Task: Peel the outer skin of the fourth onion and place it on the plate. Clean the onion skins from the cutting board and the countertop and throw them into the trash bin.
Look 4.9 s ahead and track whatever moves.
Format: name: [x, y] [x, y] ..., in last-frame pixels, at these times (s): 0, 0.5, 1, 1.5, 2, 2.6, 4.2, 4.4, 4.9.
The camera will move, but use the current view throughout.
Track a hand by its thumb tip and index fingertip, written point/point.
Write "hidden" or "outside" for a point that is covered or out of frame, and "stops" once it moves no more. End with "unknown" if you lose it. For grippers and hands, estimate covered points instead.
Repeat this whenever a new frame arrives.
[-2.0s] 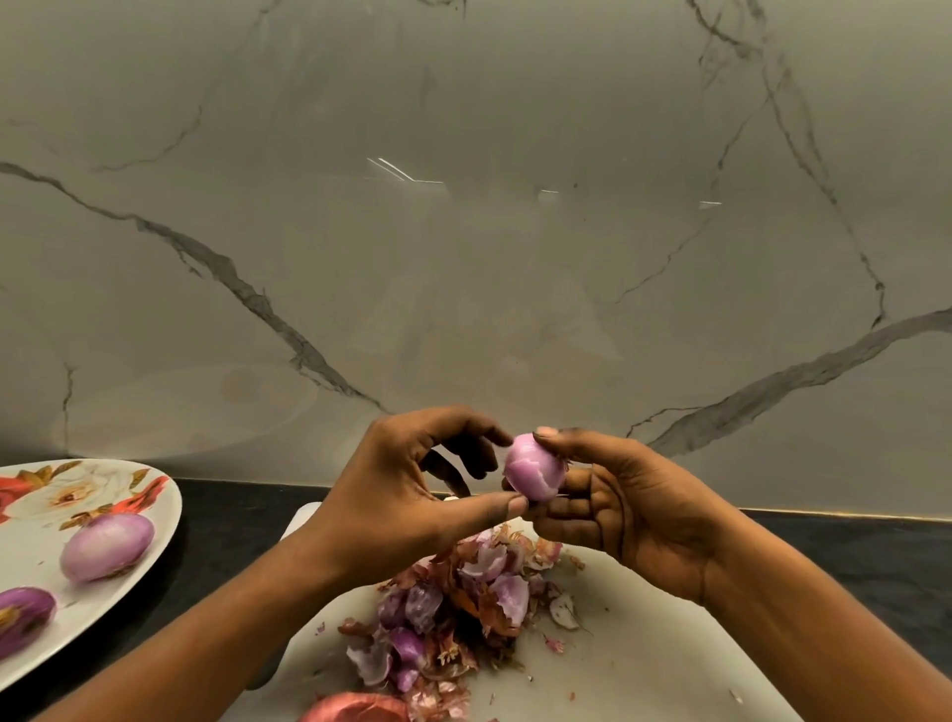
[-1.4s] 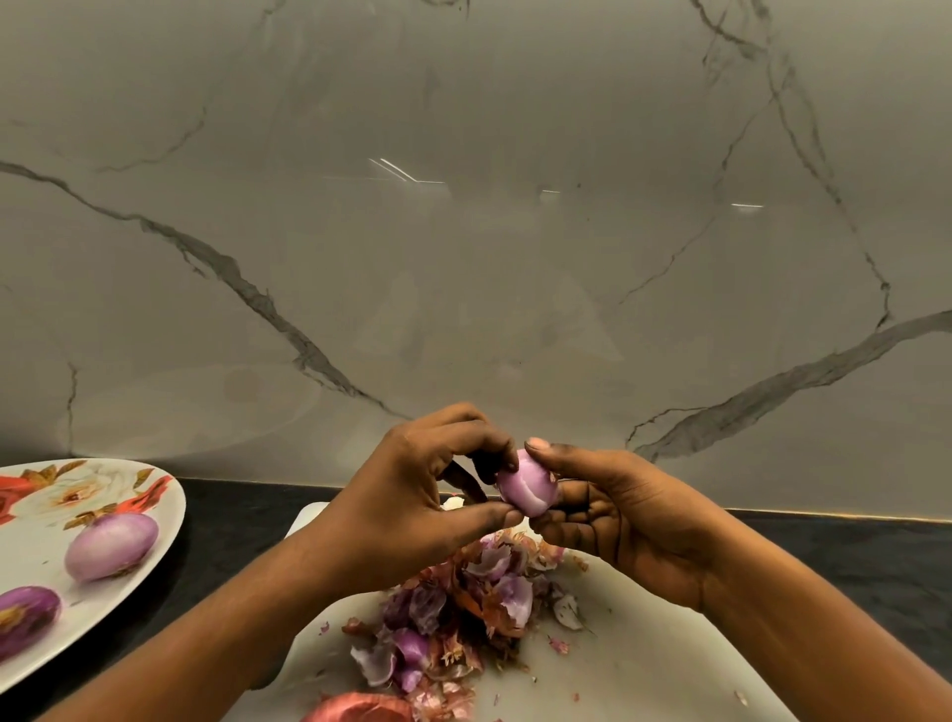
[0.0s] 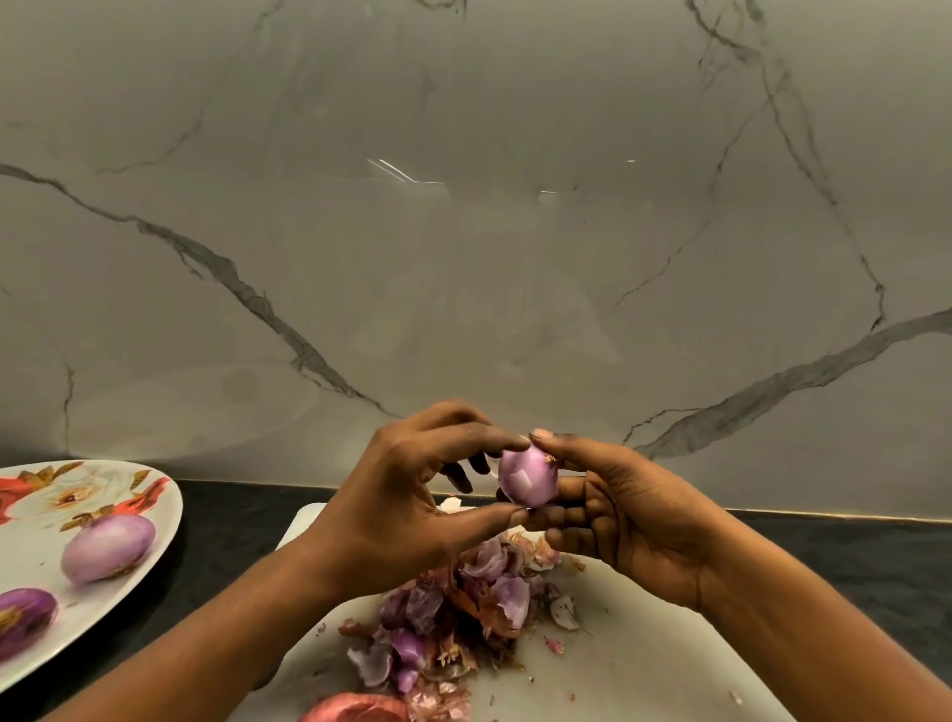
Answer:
small pale pink onion: [528, 475] [542, 453] [557, 462] [541, 468] [550, 449] [520, 413] [21, 567] stops
left hand: [517, 507]/[522, 440] [504, 485]/[505, 471] [502, 501]/[512, 447] [504, 483]/[510, 473] [495, 453]/[487, 479] [472, 456]/[458, 483] [207, 592]/[225, 567] [247, 583]/[257, 574] [235, 627]/[250, 641]
right hand: [532, 437]/[506, 466] [553, 427]/[516, 465] [558, 435]/[515, 471] [538, 435]/[506, 469] [559, 426]/[523, 440] [515, 437]/[513, 386] outside [20, 482]/[101, 415] [487, 702]/[521, 584]

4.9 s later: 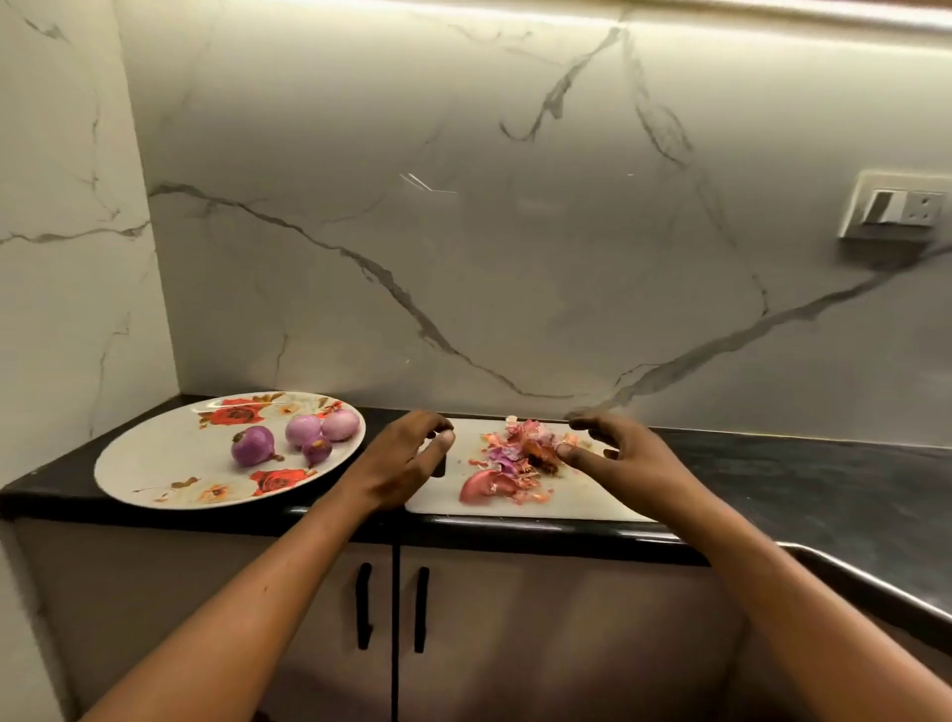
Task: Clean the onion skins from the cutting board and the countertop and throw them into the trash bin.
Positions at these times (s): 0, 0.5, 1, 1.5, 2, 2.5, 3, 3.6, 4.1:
white cutting board: [533, 470] [533, 470] [533, 470] [552, 473] [547, 476] [552, 483] [542, 484] [534, 485] [535, 489]
pile of onion skins: [515, 462] [515, 462] [515, 462] [515, 462] [515, 462] [527, 470] [548, 420] [539, 409] [547, 382]
left hand: [450, 431]/[447, 446] [449, 421]/[457, 431] [450, 458]/[451, 444] [433, 450]/[436, 454] [422, 437]/[435, 436] [413, 443]/[428, 441] [405, 445]/[422, 440] [399, 444]/[412, 446] [391, 434]/[406, 438]
right hand: [560, 448]/[568, 421] [599, 460]/[611, 434] [602, 463]/[611, 447] [655, 473]/[679, 468] [633, 431]/[642, 417] [482, 466]/[441, 442] [487, 408]/[464, 389] [506, 417]/[481, 410] [510, 417]/[477, 404]

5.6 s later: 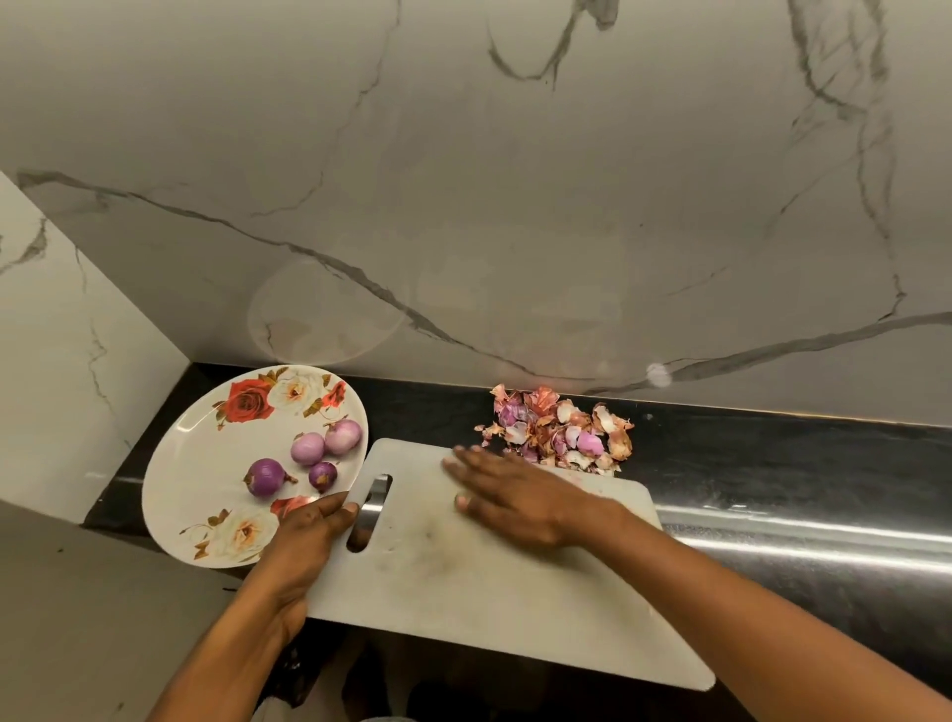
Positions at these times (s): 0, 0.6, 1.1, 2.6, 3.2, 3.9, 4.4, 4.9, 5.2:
white cutting board: [503, 551] [490, 548] [471, 542] [586, 545] [798, 612] [806, 591] [822, 591] stops
left hand: [355, 506]/[377, 505] [337, 503]/[352, 500] [317, 509]/[323, 498] [455, 506]/[468, 492] [685, 572]/[692, 558] [689, 544]/[688, 531] [591, 497]/[586, 484] [532, 418]/[508, 394] [531, 404]/[508, 381]
right hand: [460, 500]/[446, 456] [515, 521]/[500, 459] [548, 509]/[529, 451] [741, 525]/[771, 484] outside outside [789, 508]/[807, 468] [618, 423]/[620, 400] [580, 414]/[591, 389]

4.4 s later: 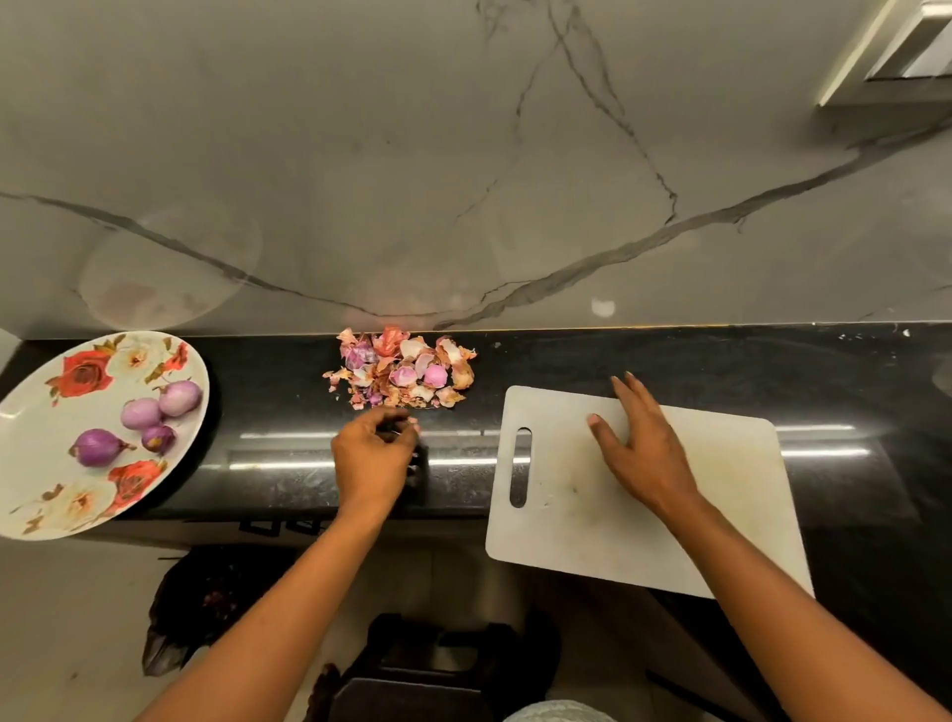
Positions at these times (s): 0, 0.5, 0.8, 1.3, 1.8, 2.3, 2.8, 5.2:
pile of onion skins: [403, 369] [401, 372] [392, 364] [394, 348] [386, 369] [238, 454] [126, 632] [170, 602]
left hand: [412, 427]/[408, 415] [361, 358]/[345, 337] [358, 344]/[347, 325] [374, 345]/[395, 335] [354, 349]/[369, 333] [172, 440]/[184, 412] [50, 646]/[63, 618] [141, 481]/[173, 462]
right hand: [593, 415]/[618, 375] [448, 353]/[458, 331] [413, 350]/[430, 324] [392, 344]/[393, 325] [382, 340]/[371, 334] [205, 418]/[184, 414] [73, 612]/[61, 620] [235, 462]/[240, 442]

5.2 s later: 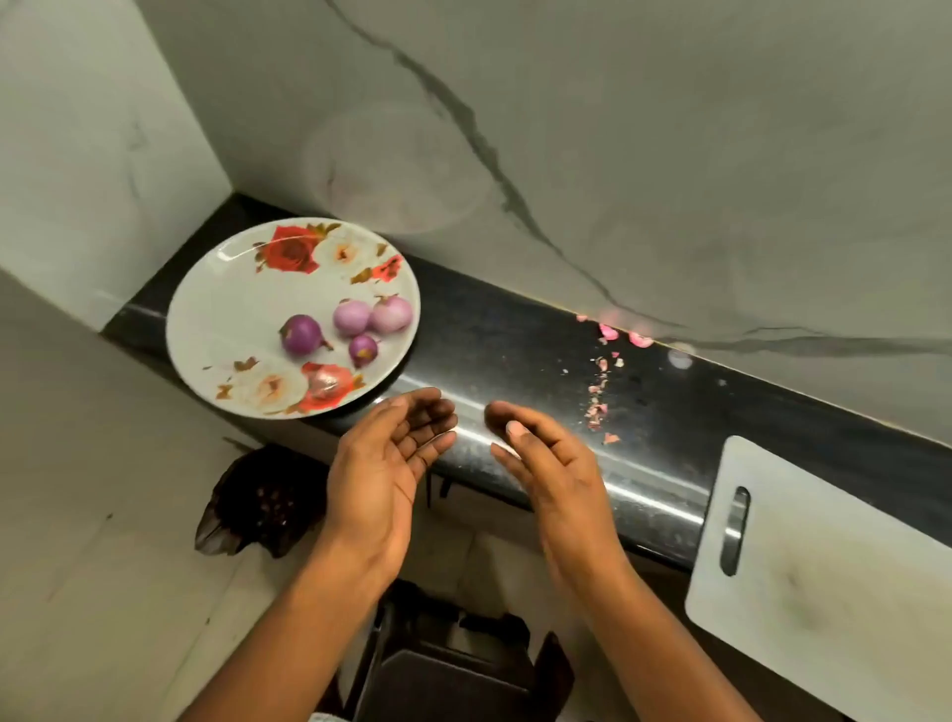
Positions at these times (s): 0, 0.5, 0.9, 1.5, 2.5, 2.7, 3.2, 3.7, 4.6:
small onion skin scraps: [604, 375] [604, 375] [611, 331] [601, 432] [596, 448] stops
left hand: [401, 403]/[436, 395] [511, 376]/[525, 362] [518, 362]/[530, 347] [604, 380]/[613, 344] [538, 402]/[542, 366] [536, 400]/[539, 363] [572, 423]/[573, 377] [527, 412]/[529, 371] [535, 438]/[543, 405]
right hand: [510, 423]/[502, 399] [609, 391]/[667, 373] [586, 362]/[623, 333] [636, 392]/[646, 355] [598, 364]/[603, 328] [579, 355]/[584, 319] [609, 420]/[608, 374] [578, 341]/[585, 313] [589, 456]/[621, 404]

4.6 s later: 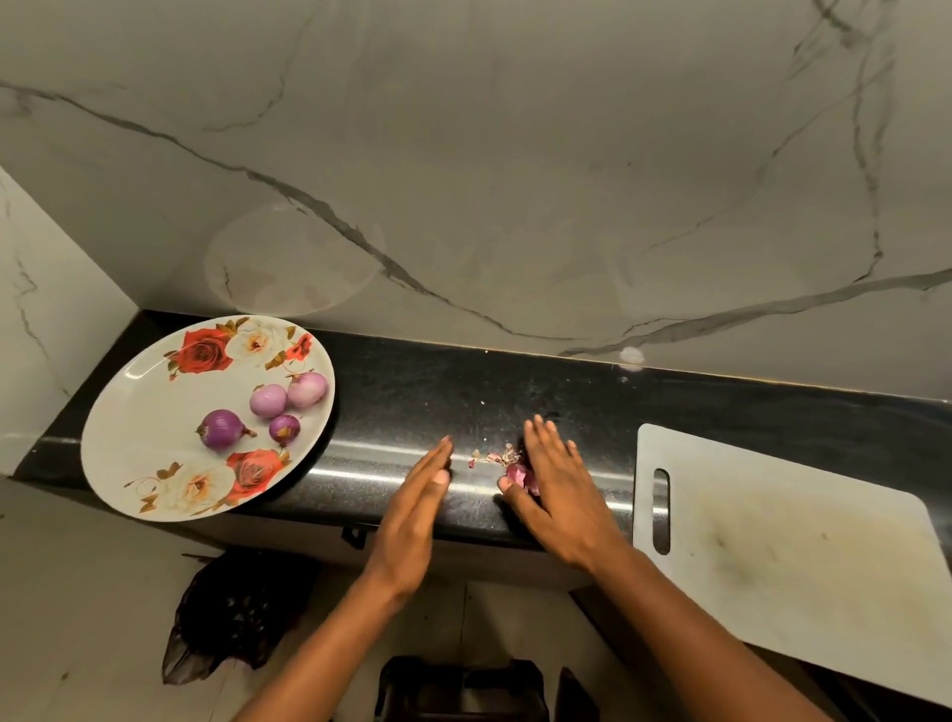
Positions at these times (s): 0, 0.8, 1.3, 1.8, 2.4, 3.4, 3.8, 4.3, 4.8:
small onion skin scraps: [515, 472] [459, 527] [424, 562] [425, 563] [422, 566] [315, 637] [213, 692] [222, 632] hidden
left hand: [446, 473]/[454, 441] [394, 489]/[473, 506] [398, 483]/[478, 510] [404, 484]/[475, 516] [402, 487]/[479, 518] [322, 587]/[372, 577] [199, 653]/[236, 620] [191, 630]/[212, 605] [155, 637]/[186, 612]
right hand: [507, 476]/[529, 422] [427, 547]/[419, 483] [448, 519]/[461, 450] [454, 562]/[453, 496] [431, 572]/[432, 501] [390, 581]/[373, 567] [271, 620]/[254, 619] [221, 614]/[209, 619] [179, 633]/[172, 627]

